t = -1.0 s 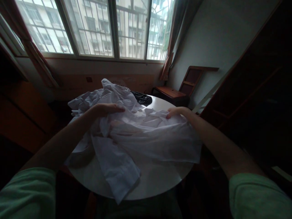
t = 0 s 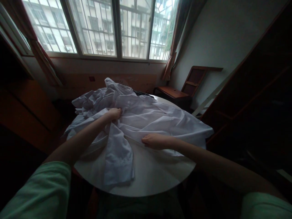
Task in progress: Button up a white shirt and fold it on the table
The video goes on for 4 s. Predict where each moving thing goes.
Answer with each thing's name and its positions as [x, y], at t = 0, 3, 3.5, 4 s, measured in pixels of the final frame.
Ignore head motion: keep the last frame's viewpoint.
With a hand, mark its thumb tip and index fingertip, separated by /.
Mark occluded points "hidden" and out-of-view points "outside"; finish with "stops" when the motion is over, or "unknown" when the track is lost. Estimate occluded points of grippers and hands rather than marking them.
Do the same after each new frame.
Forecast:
white button-up shirt: [139, 126] [146, 117] [140, 129] [137, 138]
right hand: [146, 145]/[146, 147] [132, 122]/[132, 121] [120, 131]/[122, 133] [128, 165]/[130, 160]

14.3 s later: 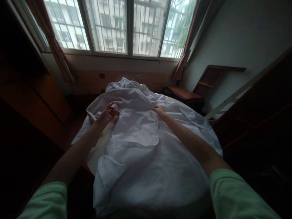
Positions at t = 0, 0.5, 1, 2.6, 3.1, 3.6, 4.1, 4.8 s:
white button-up shirt: [145, 143] [145, 141] [146, 135] [148, 143] stops
left hand: [114, 103]/[113, 107] [106, 101]/[107, 100] unknown
right hand: [152, 109]/[152, 109] [150, 106]/[152, 99] [118, 144]/[120, 141] outside [157, 118]/[156, 118] [151, 121]/[150, 121] [153, 121]/[150, 120] [154, 120]/[152, 119]

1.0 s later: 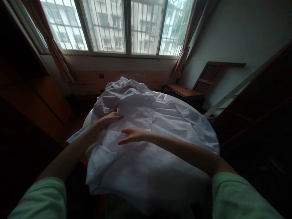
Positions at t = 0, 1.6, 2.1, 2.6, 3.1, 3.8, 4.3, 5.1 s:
white button-up shirt: [146, 133] [148, 140] [146, 140] [145, 141] [146, 140] [147, 141] stops
right hand: [119, 142]/[121, 139] outside/[148, 218] [156, 116]/[155, 116] [151, 120]/[150, 119] [153, 119]/[150, 119] [153, 118]/[152, 118] [152, 131]/[151, 128] [156, 149]/[153, 142]

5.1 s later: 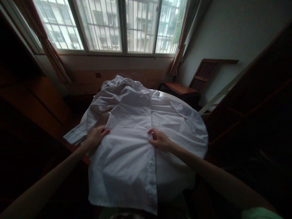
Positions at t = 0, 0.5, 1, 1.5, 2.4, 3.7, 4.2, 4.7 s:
white button-up shirt: [142, 136] [143, 136] [143, 136] [143, 137] [144, 137] [144, 134] [140, 128] [136, 137]
left hand: [110, 130]/[107, 134] [107, 138]/[99, 144] [102, 147]/[96, 152] [92, 162]/[90, 166] [89, 167]/[85, 169] [93, 94]/[99, 99] unknown
right hand: [150, 141]/[148, 135] [151, 151]/[150, 147] [152, 162]/[152, 158] [154, 168]/[153, 165] [158, 167]/[157, 165] [135, 156]/[131, 142] [128, 162]/[123, 145] [159, 127]/[156, 120]

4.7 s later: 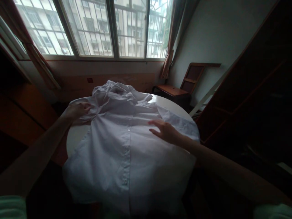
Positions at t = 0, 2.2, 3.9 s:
white button-up shirt: [130, 143] [124, 135] [130, 140]
left hand: [96, 109]/[97, 107] [93, 84]/[90, 84] [146, 111]/[141, 105]
right hand: [151, 131]/[148, 124] [117, 87]/[118, 80] [140, 143]/[135, 130]

